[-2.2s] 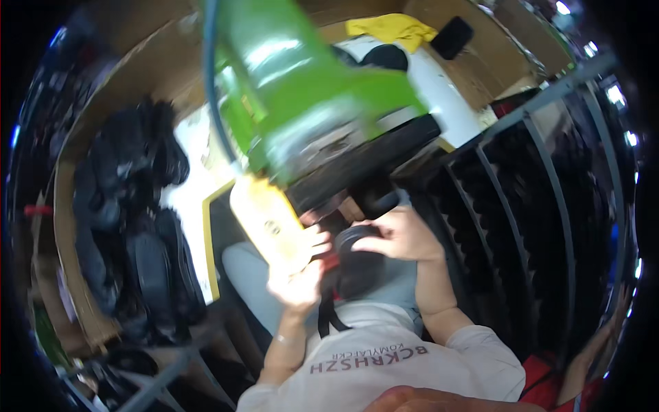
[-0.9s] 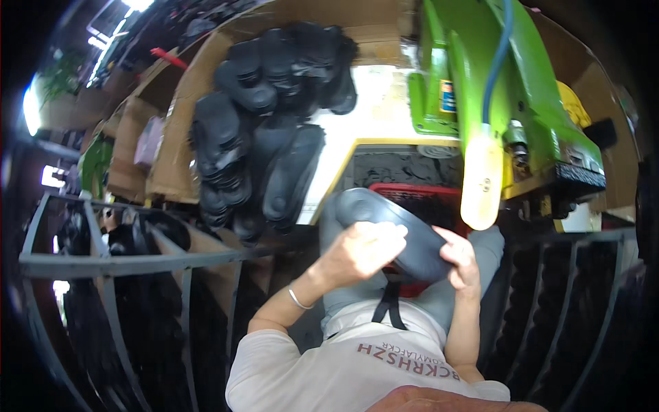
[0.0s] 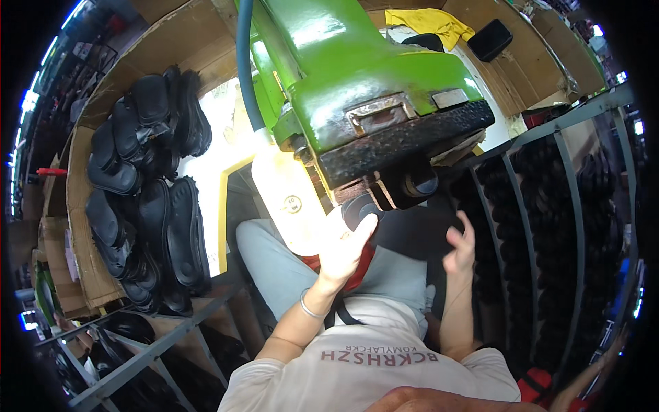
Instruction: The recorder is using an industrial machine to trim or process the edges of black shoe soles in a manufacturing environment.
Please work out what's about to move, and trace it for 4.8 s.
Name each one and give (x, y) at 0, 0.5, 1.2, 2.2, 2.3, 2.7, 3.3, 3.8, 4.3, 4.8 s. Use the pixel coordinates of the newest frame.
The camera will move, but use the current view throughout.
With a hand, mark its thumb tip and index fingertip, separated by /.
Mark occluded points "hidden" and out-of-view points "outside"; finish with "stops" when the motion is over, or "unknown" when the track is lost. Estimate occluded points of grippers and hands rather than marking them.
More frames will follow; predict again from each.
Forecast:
black shoe sole: (406, 229) (358, 225) (363, 239) (319, 235) (317, 236) (366, 224) (353, 242) (466, 123) (427, 45) (427, 45)
black shoe sole: (185, 231) (185, 231) (185, 231) (185, 231) (185, 231) (185, 231) (185, 231) (188, 226) (193, 231) (372, 238)
left hand: (371, 220)/(366, 210) (308, 235)/(303, 218) (368, 211)/(361, 209) (279, 251)/(268, 246) (284, 257)/(273, 250) (336, 227)/(335, 217) (346, 267)/(341, 257) (194, 262)/(169, 262) (202, 271)/(188, 265) (355, 237)/(335, 212)
right hand: (448, 233)/(453, 212) (420, 181)/(423, 147) (374, 224)/(390, 192) (384, 204)/(380, 177) (393, 199)/(406, 167) (450, 172)/(453, 150) (352, 211)/(371, 173) (512, 142)/(518, 134) (362, 160)/(369, 141) (397, 265)/(396, 245)

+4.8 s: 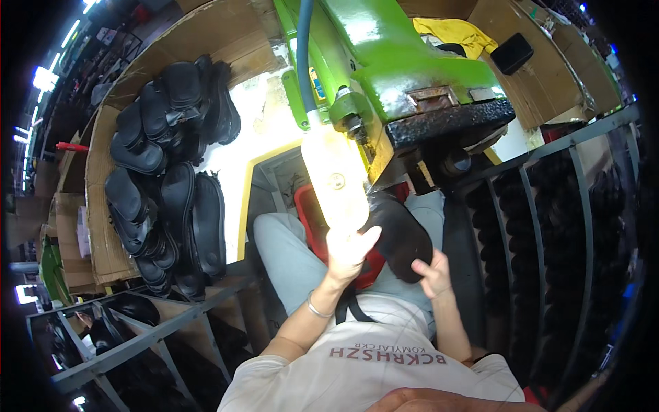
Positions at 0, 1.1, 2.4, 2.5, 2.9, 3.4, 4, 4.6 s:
black shoe sole: (394, 233) (356, 233) (369, 242) (378, 241) (414, 240) (388, 216) (373, 247) (389, 238)
left hand: (377, 232)/(360, 206) (310, 243)/(298, 233) (372, 224)/(367, 203) (380, 211)/(380, 197) (371, 223)/(365, 210) (332, 217)/(326, 198) (369, 280)/(363, 272) (381, 223)/(375, 209)
right hand: (413, 264)/(413, 245) (425, 214)/(430, 176) (381, 200)/(389, 175) (389, 203)/(395, 184) (452, 258)/(455, 246) (437, 179)/(437, 164) (369, 208)/(377, 178) (399, 198)/(425, 183)

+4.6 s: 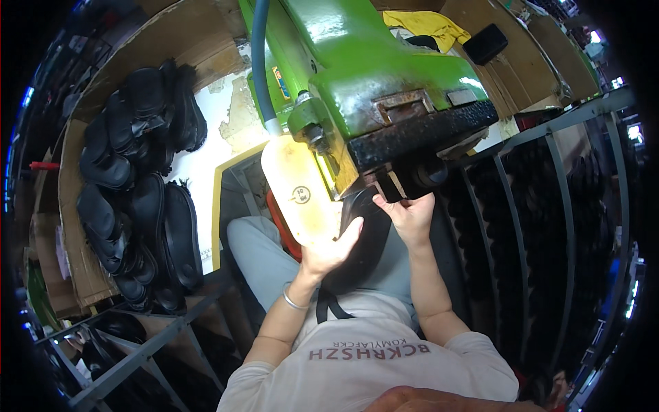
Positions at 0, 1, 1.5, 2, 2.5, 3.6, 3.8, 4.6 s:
black shoe sole: (182, 236) (217, 233) (378, 236) (386, 242) (358, 218) (397, 237) (399, 215) (374, 222)
left hand: (354, 223)/(346, 209) (235, 276)/(206, 269) (366, 229)/(357, 211) (369, 219)/(368, 220) (317, 229)/(311, 212) (347, 216)/(344, 205) (360, 217)/(356, 201) (323, 234)/(318, 218)
right hand: (370, 197)/(396, 180) (425, 174)/(432, 162) (395, 271)/(394, 249) (415, 276)/(413, 253) (421, 172)/(423, 137) (437, 250)/(439, 235) (458, 195)/(457, 190) (440, 179)/(440, 171)

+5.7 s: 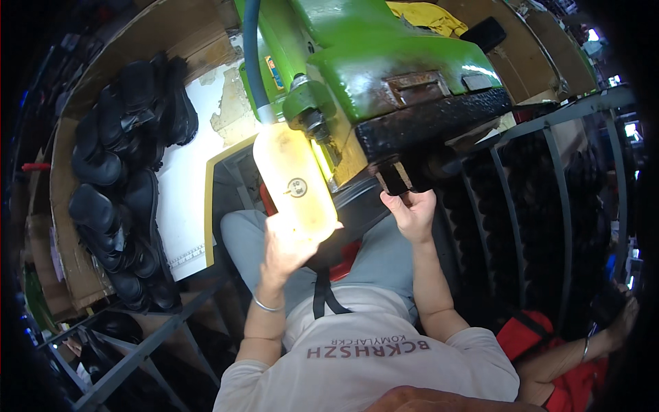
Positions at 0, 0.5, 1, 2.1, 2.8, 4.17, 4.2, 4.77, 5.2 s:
black shoe sole: (352, 211) (332, 238) (317, 221) (366, 223) (381, 228) (466, 78) (470, 76) (469, 78) (466, 82)
black shoe sole: (94, 210) (94, 210) (94, 210) (94, 210) (94, 210) (94, 210) (94, 210) (182, 266) (364, 228)
left hand: (335, 228)/(325, 210) (312, 239)/(298, 237) (303, 223)/(289, 208) (307, 247)/(304, 232) (339, 200)/(333, 204) (127, 209)/(96, 209) (127, 206)/(99, 202) (174, 314)/(164, 302) (361, 229)/(328, 184)
right hand: (380, 194)/(396, 177) (337, 203)/(343, 180) (358, 230)/(363, 213) (363, 216)/(362, 198) (367, 213)/(372, 192) (454, 104)/(466, 106) (458, 109)/(472, 110) (360, 195)/(334, 198) (390, 253)/(397, 227)

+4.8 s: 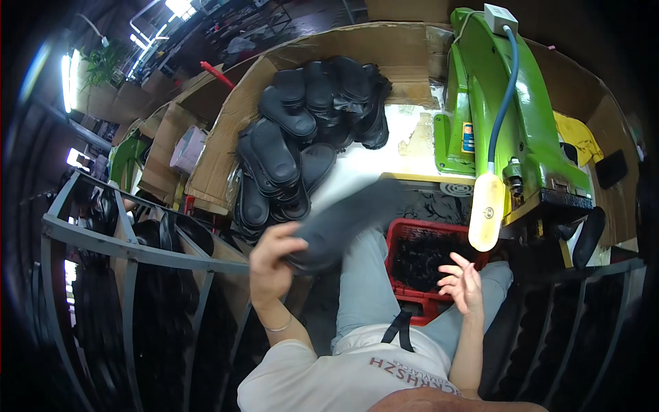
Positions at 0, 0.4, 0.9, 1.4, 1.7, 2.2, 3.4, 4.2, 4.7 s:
black shoe sole: (342, 225) (470, 285) (481, 294) (519, 275) (488, 291) (488, 280) (474, 291) (481, 266) (449, 260)
left hand: (293, 256)/(302, 239) (472, 281)/(464, 238) (484, 269)/(486, 258) (489, 268)/(488, 262) (477, 262)/(477, 254) (441, 251)/(446, 242) (493, 263)/(492, 255) (439, 253)/(442, 232) (414, 262)/(413, 249)
right hand: (477, 262)/(455, 256) (471, 320)/(486, 304) (474, 336)/(486, 312) (554, 268)/(561, 259) (502, 309)/(512, 301) (515, 296)/(526, 288) (453, 325)/(464, 308) (532, 247)/(535, 233) (506, 255)/(519, 238)

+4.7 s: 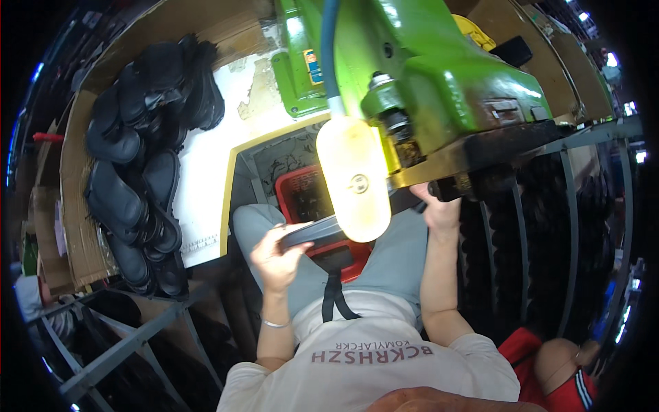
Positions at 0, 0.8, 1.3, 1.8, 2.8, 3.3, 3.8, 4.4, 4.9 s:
black shoe sole: (345, 222) (336, 242) (393, 231) (404, 217) (450, 203) (473, 97) hidden hidden hidden
black shoe sole: (116, 195) (116, 195) (116, 195) (116, 195) (116, 195) (112, 210) (240, 225) (398, 233) (416, 216)
left hand: (308, 238)/(299, 226) (285, 248)/(280, 243) (377, 199)/(373, 200) (349, 223)/(339, 202) (230, 221)/(205, 210) (131, 218)/(117, 230) (248, 288)/(218, 268) (398, 212)/(390, 204) (362, 209)/(357, 202)
right hand: (414, 185)/(422, 160) (387, 193)/(393, 171) (377, 278)/(377, 249) (460, 195)/(458, 185) (510, 179)/(515, 168) (468, 129)/(479, 133) (345, 187)/(312, 195) (376, 277)/(379, 247) (455, 218)/(464, 194)

